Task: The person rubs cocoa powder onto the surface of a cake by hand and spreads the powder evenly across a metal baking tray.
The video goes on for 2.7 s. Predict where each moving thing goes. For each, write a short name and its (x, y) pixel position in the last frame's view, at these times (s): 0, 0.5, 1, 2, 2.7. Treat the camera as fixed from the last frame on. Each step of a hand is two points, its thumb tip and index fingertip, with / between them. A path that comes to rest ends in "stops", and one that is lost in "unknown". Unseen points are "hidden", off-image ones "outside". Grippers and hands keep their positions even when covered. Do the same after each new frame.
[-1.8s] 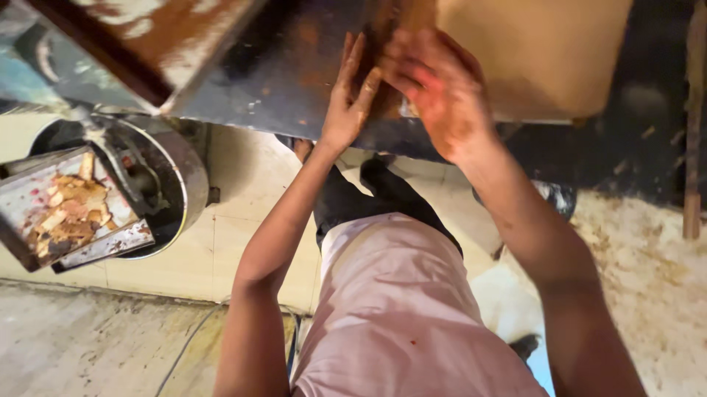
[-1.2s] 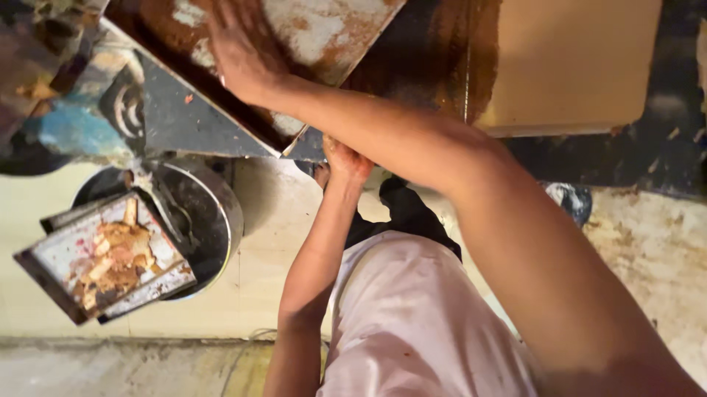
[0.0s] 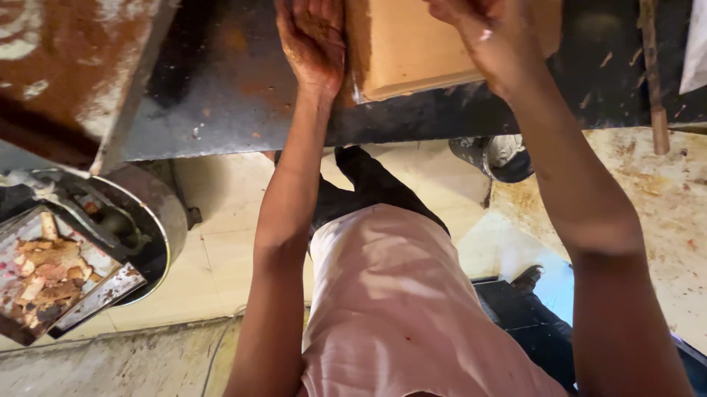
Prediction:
left hand: outside (322, 52)/(313, 27) (343, 85)/(349, 32) unknown
right hand: (435, 4)/outside (532, 15)/(520, 4) (509, 18)/(494, 11) (548, 55)/(537, 39) (463, 83)/(455, 72)

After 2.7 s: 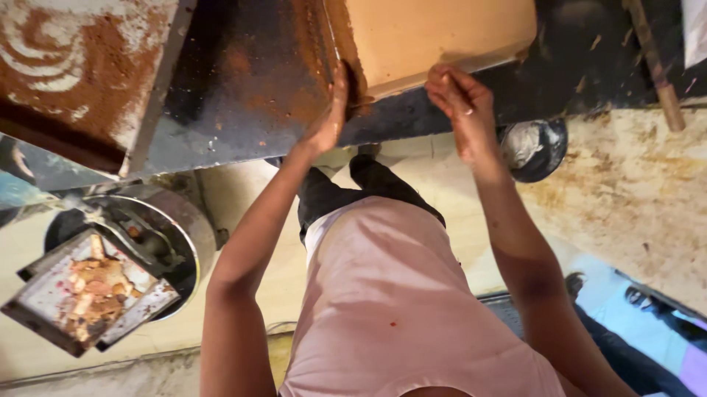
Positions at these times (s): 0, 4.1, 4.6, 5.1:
rectangular frosted cake on a board: (433, 39) (438, 31) (491, 20) (491, 20)
right hand: (446, 79)/(437, 70) (516, 84)/(534, 67) (538, 79)/(556, 68) (517, 85)/(504, 62)

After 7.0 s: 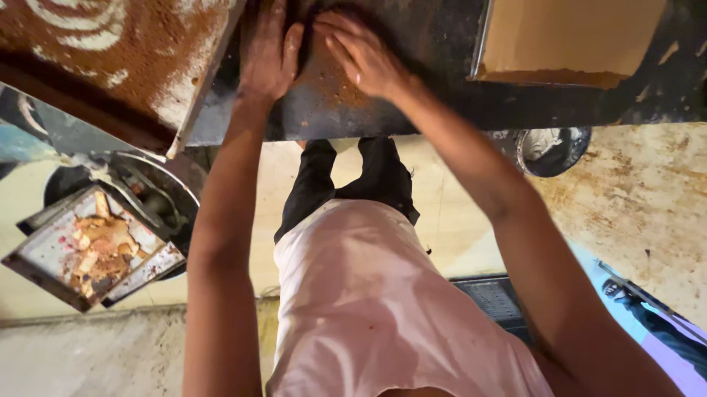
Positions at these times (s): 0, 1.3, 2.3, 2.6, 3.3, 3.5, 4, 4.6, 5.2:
metal baking tray with cocoa powder: (110, 50) (110, 50) outside (98, 11) (318, 47) (247, 45) (271, 48) (159, 21) (343, 24)
left hand: (300, 28)/outside outside (63, 66)/(18, 43) (89, 79)/(46, 69) (157, 66)/(137, 23) (192, 66)/(172, 16) (141, 98)/(119, 41) (67, 1)/outside (216, 45)/outside

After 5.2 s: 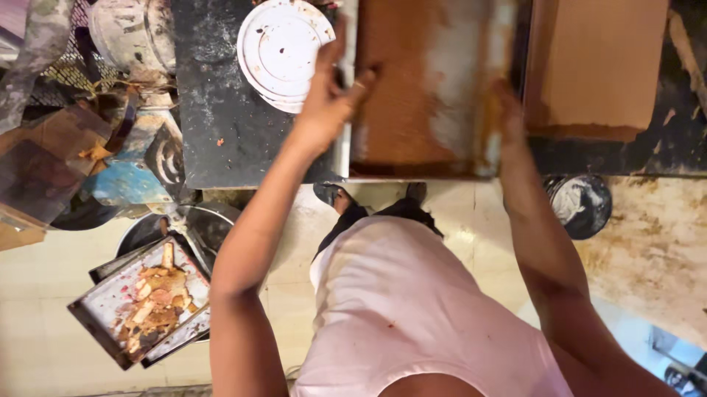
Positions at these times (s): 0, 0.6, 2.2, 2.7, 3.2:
metal baking tray with cocoa powder: (429, 77) (376, 81) (297, 94) (303, 100) (301, 87)
left hand: (347, 85)/(331, 53) (318, 87)/(314, 58) (228, 46)/(225, 32) (230, 51)/(227, 42) (225, 39)/(212, 28)
right hand: (469, 72)/(457, 63) (492, 76)/(500, 57) (281, 77)/(326, 12) (276, 121)/(278, 70) (283, 53)/(305, 61)

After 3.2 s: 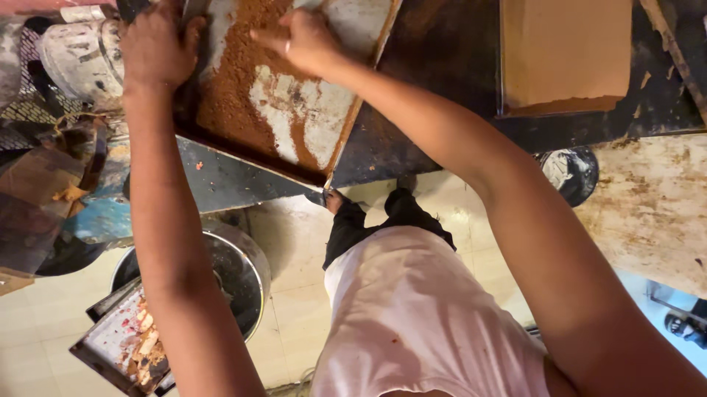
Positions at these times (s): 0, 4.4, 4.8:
metal baking tray with cocoa powder: (282, 72) (327, 50) (327, 50)
right hand: (260, 35)/(285, 43) outside outside

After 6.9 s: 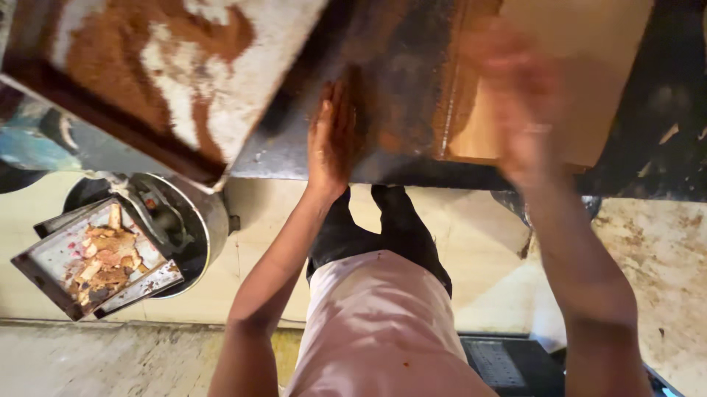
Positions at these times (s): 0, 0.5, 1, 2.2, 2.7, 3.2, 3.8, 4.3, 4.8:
left hand: (325, 107)/(331, 80) (286, 132)/(294, 125) (281, 129)/(290, 124) (396, 67)/(410, 70) unknown
right hand: (520, 67)/(499, 38) (162, 55)/(194, 1) (184, 116)/(147, 91) (491, 146)/(493, 120) (597, 202)/(591, 183) (602, 190)/(598, 171) (600, 186)/(596, 169) (512, 144)/(506, 126) (197, 117)/(168, 56)

